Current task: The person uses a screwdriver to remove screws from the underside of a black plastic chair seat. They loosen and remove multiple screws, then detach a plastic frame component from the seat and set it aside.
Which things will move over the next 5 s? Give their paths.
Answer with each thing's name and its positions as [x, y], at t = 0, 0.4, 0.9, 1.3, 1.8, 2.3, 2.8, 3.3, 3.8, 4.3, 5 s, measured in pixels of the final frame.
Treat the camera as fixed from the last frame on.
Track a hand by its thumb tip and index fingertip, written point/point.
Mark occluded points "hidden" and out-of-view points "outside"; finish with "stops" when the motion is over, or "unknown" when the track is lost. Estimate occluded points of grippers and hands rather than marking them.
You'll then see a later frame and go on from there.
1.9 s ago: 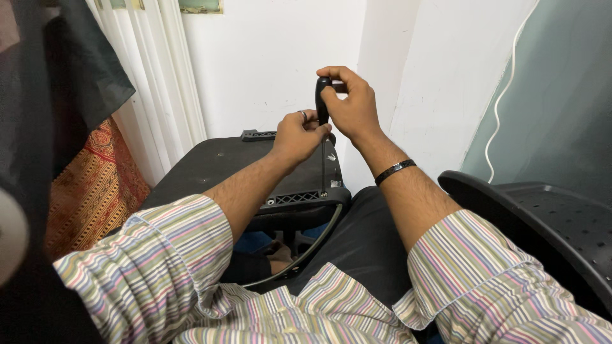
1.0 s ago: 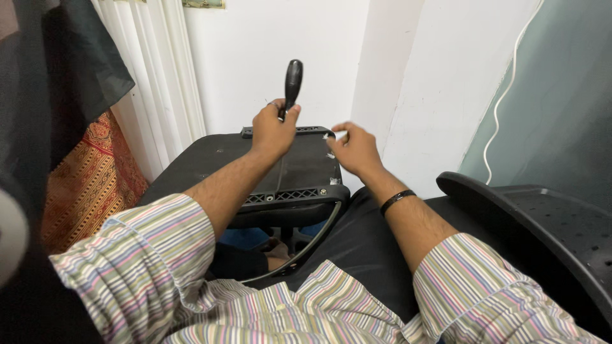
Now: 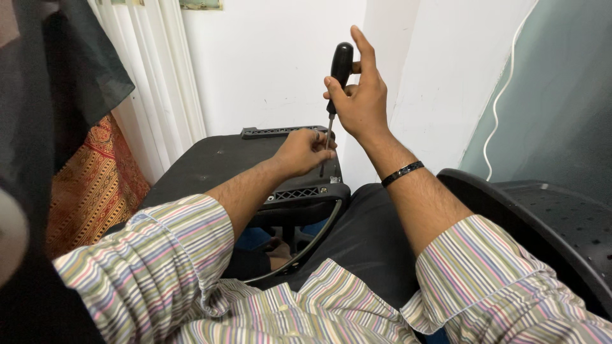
black-handled screwdriver: [332, 115] [326, 123] [324, 136] [325, 139] [327, 129] [321, 131] [324, 127] [324, 125] [320, 128] [318, 132] [243, 150]
left hand: [334, 155]/[332, 150] [331, 168]/[325, 170] [327, 177]/[323, 180] [327, 179]/[323, 186] [329, 133]/[331, 124] [328, 131]/[319, 128] [328, 129]/[323, 121] [331, 128]/[324, 121] [333, 132]/[323, 122] [326, 135]/[318, 131] [241, 142]/[242, 147]
right hand: [332, 78]/[357, 30] [322, 92]/[333, 48] [319, 110]/[329, 71] [317, 113]/[329, 75] [319, 101]/[329, 76] [317, 96]/[317, 76] [322, 96]/[322, 76] [323, 95]/[323, 76] [319, 92]/[320, 76] [312, 90]/[311, 75] [316, 169]/[327, 173]

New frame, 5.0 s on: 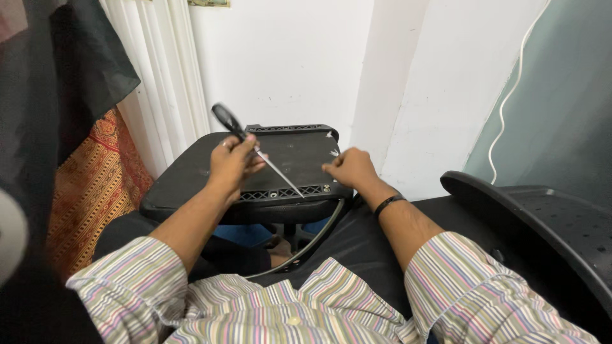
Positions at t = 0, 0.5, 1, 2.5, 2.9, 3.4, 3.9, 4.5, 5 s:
black-handled screwdriver: [252, 146] [201, 186] [201, 185] [195, 197] [194, 200] [193, 200] [198, 199] [202, 200] [208, 200]
left hand: [251, 139]/[252, 143] [191, 180]/[199, 181] [191, 179]/[200, 181] [190, 192]/[198, 190] [189, 193]/[196, 192] [187, 193]/[195, 193] [193, 189]/[200, 191] [199, 188]/[207, 190] [206, 188]/[214, 191]
right hand: [323, 166]/[334, 170] [324, 192]/[321, 184] [317, 196]/[324, 178] [327, 192]/[323, 189] [326, 193]/[323, 189] [330, 196]/[322, 196] [332, 194]/[328, 195] [321, 195]/[321, 186] [321, 192]/[323, 184]

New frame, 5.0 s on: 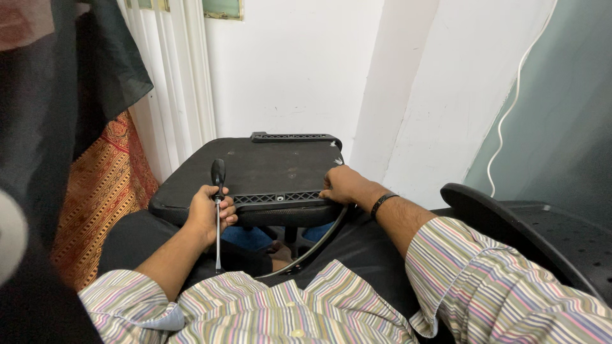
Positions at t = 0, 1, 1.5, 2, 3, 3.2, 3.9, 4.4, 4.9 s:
black-handled screwdriver: [218, 199] [219, 201] [220, 202] [148, 205] [174, 233] [178, 231] [171, 229] [173, 225] [177, 226]
black plastic armrest frame: [298, 198] [298, 198] [298, 198] [298, 198] [282, 209] [286, 208] [424, 145] [546, 158] [569, 217]
small metal screw: hidden [370, 175] [470, 267] hidden hidden hidden hidden hidden hidden
left hand: [216, 188]/[224, 191] [218, 190]/[225, 193] [226, 192]/[228, 195] [160, 181]/[154, 188] [198, 207]/[196, 221] [202, 210]/[200, 225] [196, 209]/[193, 224] [196, 206]/[193, 223] [201, 204]/[198, 221]
right hand: [325, 195]/[327, 188] [372, 176]/[372, 171] [479, 269]/[475, 265] [359, 189]/[364, 182] [290, 226]/[291, 203] [301, 224]/[293, 203] [488, 126]/[493, 114] [545, 170]/[540, 170] [536, 180]/[524, 187]

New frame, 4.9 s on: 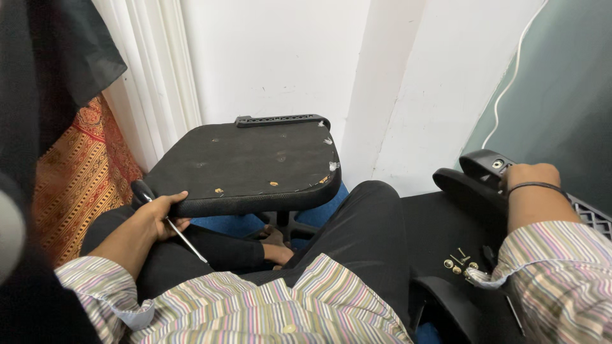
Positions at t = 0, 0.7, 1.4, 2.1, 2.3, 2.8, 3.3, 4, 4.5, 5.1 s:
black-handled screwdriver: [163, 216] [165, 211] [167, 215] [168, 217] [169, 220] [140, 227] [191, 227] [179, 203] [181, 188] [329, 142]
black plastic armrest frame: [564, 199] [537, 231] [499, 244] stops
black chair seat: [249, 161] [249, 161] [247, 161] [236, 167] [243, 166] [227, 170] [247, 164] [259, 154] [255, 146] [255, 146]
left hand: [186, 193]/[185, 209] [187, 190]/[186, 207] [189, 192]/[181, 210] [193, 193]/[186, 201] [191, 195]/[185, 203] [147, 198]/[140, 209] [216, 202]/[197, 223] [205, 189]/[193, 197] [202, 178]/[189, 190] [319, 167]/[326, 163]
right hand: [532, 159]/[520, 166] [487, 163]/[489, 177] [314, 181]/[327, 168] [290, 148]/[305, 152] [338, 158]/[352, 149] [302, 207]/[321, 175] [224, 238]/[241, 211] [316, 199]/[321, 177] [308, 181]/[326, 174] [329, 113]/[333, 117]

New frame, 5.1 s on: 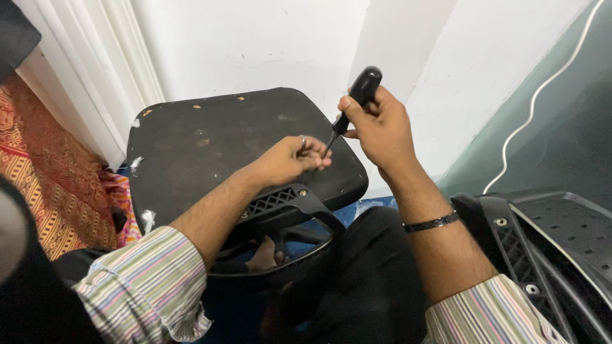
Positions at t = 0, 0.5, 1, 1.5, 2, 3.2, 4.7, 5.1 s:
black-handled screwdriver: [336, 134] [335, 142] [332, 149] [331, 155] [328, 156] [329, 148] [322, 161] [323, 159]
left hand: [319, 161]/[328, 154] [309, 187]/[319, 178] [312, 187]/[317, 183] [312, 188]/[316, 184] [314, 190]/[318, 187] [294, 156]/[315, 166] [311, 187]/[315, 185] [314, 188]/[315, 187]
right hand: [342, 100]/[345, 103] [345, 112]/[365, 71] [346, 116]/[356, 76] [346, 116]/[347, 93] [350, 97]/[333, 100] [348, 87]/[335, 95] [333, 103]/[323, 109] [337, 98]/[327, 101]

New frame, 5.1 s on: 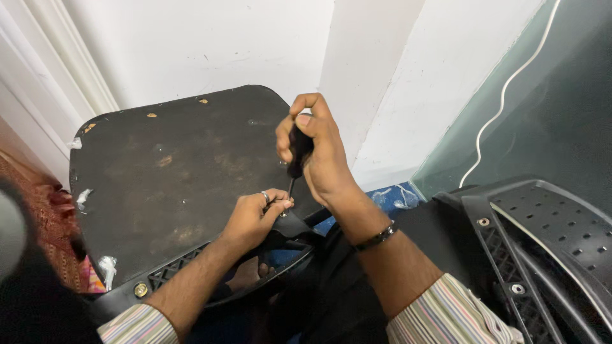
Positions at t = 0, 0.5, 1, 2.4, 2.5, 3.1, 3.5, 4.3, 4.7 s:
black-handled screwdriver: [294, 176] [299, 176] [299, 176] [300, 172] [299, 169] [304, 152] [307, 162] [308, 167] [303, 172]
left hand: [287, 203]/[289, 200] [300, 188]/[301, 178] [302, 184]/[296, 181] [301, 184]/[300, 172] [302, 180]/[301, 168] [276, 238]/[268, 201] [276, 237]/[269, 203] [292, 210]/[290, 209] [291, 213]/[288, 212]
right hand: [302, 117]/[291, 120] [312, 118]/[300, 131] [312, 112]/[304, 132] [319, 113]/[306, 127] [319, 109]/[306, 122] [329, 79]/[316, 94] [336, 95]/[323, 111] [332, 101]/[317, 115] [325, 107]/[313, 117]

